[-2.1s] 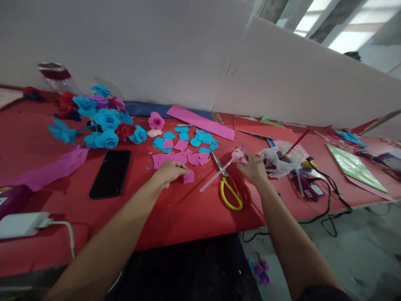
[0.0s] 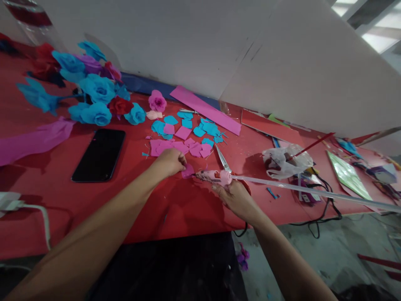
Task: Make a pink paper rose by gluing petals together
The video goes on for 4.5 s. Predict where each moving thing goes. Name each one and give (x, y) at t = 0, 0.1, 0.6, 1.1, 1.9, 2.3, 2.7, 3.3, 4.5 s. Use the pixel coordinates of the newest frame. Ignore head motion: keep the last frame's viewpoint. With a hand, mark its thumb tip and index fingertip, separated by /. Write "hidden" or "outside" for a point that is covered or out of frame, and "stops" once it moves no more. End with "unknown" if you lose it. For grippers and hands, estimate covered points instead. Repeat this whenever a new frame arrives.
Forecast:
pink hot glue gun: (218, 177) (220, 177) (221, 178) (234, 149) (238, 149) stops
pink paper rosebud on stem: hidden hidden hidden hidden (173, 114) (179, 115) (188, 125) (195, 136) (195, 135)
pink paper petal: (187, 171) (187, 171) (187, 171) (180, 146) (225, 69) (205, 124) (204, 132) stops
left hand: (183, 169)/(186, 168) (183, 169)/(186, 168) (183, 169)/(186, 168) (179, 144)/(176, 141) (177, 126)/(180, 131) (177, 126)/(178, 128) (188, 138)/(184, 139) (192, 143)/(190, 142) (193, 144)/(189, 144)
right hand: (212, 184)/(206, 179) (213, 184)/(206, 179) (216, 184)/(211, 185) (236, 154)/(236, 151) (236, 57)/(225, 66) (217, 121)/(217, 124) (213, 129)/(210, 129) (213, 130)/(210, 132) (210, 132)/(208, 134)

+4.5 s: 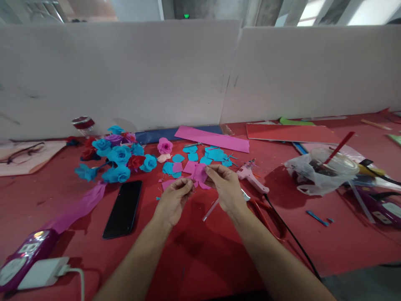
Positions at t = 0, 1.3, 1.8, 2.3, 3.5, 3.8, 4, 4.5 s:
pink paper rosebud on stem: (195, 173) (194, 173) (195, 171) (197, 175) (183, 169) (185, 170) stops
pink paper petal: (201, 172) (199, 175) (200, 174) (203, 174) (189, 170) stops
left hand: (194, 183)/(192, 183) (193, 180)/(192, 177) (193, 180)/(193, 177) (196, 183)/(195, 180) (184, 175)/(184, 175) (187, 178)/(186, 178) stops
right hand: (206, 168)/(206, 170) (204, 170)/(204, 172) (205, 171)/(205, 170) (202, 174)/(204, 168) (186, 189)/(189, 182) (189, 187)/(186, 189) stops

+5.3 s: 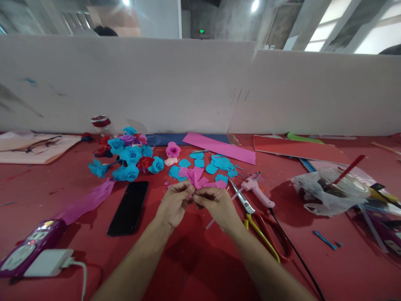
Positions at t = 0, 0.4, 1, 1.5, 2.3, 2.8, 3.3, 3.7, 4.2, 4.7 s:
pink paper rosebud on stem: (195, 177) (192, 179) (189, 181) (191, 185) (196, 182) (194, 184) (194, 180) (194, 179) (194, 176) (202, 179)
left hand: (197, 188)/(191, 190) (197, 188)/(191, 190) (197, 190)/(191, 191) (200, 194)/(192, 192) (202, 194)/(201, 186) (199, 191)/(196, 190) (198, 186)/(197, 185) (197, 186)/(198, 185) (196, 183)/(195, 184) (202, 187)/(202, 187)
right hand: (193, 197)/(189, 195) (192, 197)/(189, 197) (194, 198)/(191, 198) (196, 199)/(190, 197) (197, 194)/(193, 192) (194, 196)/(189, 193) (194, 193)/(190, 191) (196, 193)/(191, 192) (203, 185)/(199, 182) (206, 186)/(201, 185)

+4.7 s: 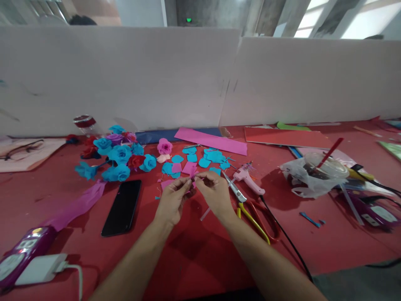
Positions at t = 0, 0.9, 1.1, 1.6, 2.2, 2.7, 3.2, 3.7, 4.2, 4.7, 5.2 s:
pink hot glue gun: (242, 174) (242, 174) (241, 176) (252, 169) (215, 180) (215, 181) (226, 176) (246, 176) (244, 179) stops
pink paper rosebud on stem: (193, 173) (189, 171) (188, 170) (187, 171) (185, 170) (185, 171) (185, 170) (184, 170) (188, 171) (190, 171) (183, 167)
left hand: (193, 181)/(193, 181) (189, 180)/(188, 178) (188, 180)/(186, 178) (186, 178)/(185, 179) (184, 178)/(184, 180) (185, 178)/(184, 182) (183, 177)/(182, 178) (181, 178)/(180, 179) (187, 181)/(189, 182) (189, 181)/(189, 183) (184, 177)/(182, 179)
right hand: (197, 179)/(192, 179) (199, 175)/(192, 173) (241, 183)/(240, 171) (250, 176)/(251, 175) (214, 187)/(214, 196) (213, 188)/(213, 196) (222, 179)/(219, 185) (238, 174)/(233, 169) (190, 176)/(190, 174) (192, 176)/(191, 176) (230, 176)/(225, 173)

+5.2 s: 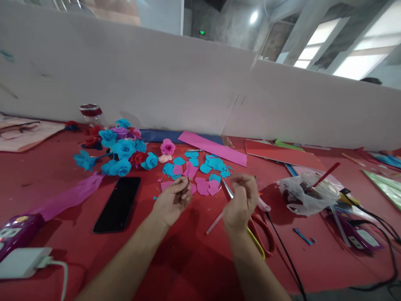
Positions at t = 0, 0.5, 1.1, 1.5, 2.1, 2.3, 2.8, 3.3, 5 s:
pink paper rosebud on stem: (189, 171) (174, 162) (171, 159) (167, 160) (172, 170) (169, 167) (171, 166) (164, 165) (193, 182)
left hand: (189, 181)/(187, 182) (175, 174)/(174, 174) (174, 173)/(172, 172) (178, 173)/(178, 169) (188, 177)/(187, 183) (189, 177)/(192, 175) (191, 181)/(189, 177) (175, 177)/(174, 183) (198, 185)/(202, 190)
right hand: (237, 185)/(233, 182) (240, 170)/(235, 164) (211, 191)/(213, 170) (208, 170)/(207, 158) (216, 174)/(197, 161) (222, 172)/(201, 160) (228, 169)/(208, 157) (214, 174)/(214, 168) (197, 182)/(194, 180)

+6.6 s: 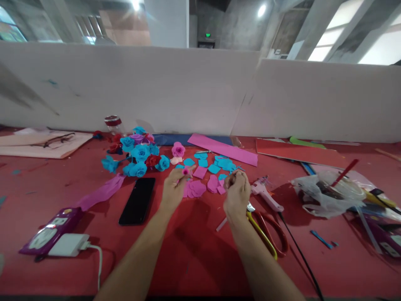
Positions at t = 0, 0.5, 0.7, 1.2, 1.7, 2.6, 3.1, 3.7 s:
pink paper rosebud on stem: (187, 172) (166, 158) (173, 169) (168, 169) (185, 166) (202, 172) stops
pink paper petal: hidden (203, 185) (208, 185) (223, 177) (216, 172) (214, 174) (210, 173) (210, 174)
left hand: (188, 173)/(194, 173) (173, 165)/(176, 165) (189, 176)/(190, 174) (194, 178)/(190, 178) (193, 173)/(191, 175) (203, 178)/(204, 182) (202, 179)/(201, 187) (200, 179)/(202, 176)
right hand: (237, 171)/(234, 176) (206, 186)/(205, 184) (208, 184)/(205, 184) (225, 175)/(220, 173) (214, 172)/(211, 172) (214, 174)/(211, 178) (211, 176)/(204, 174) (212, 175)/(206, 177)

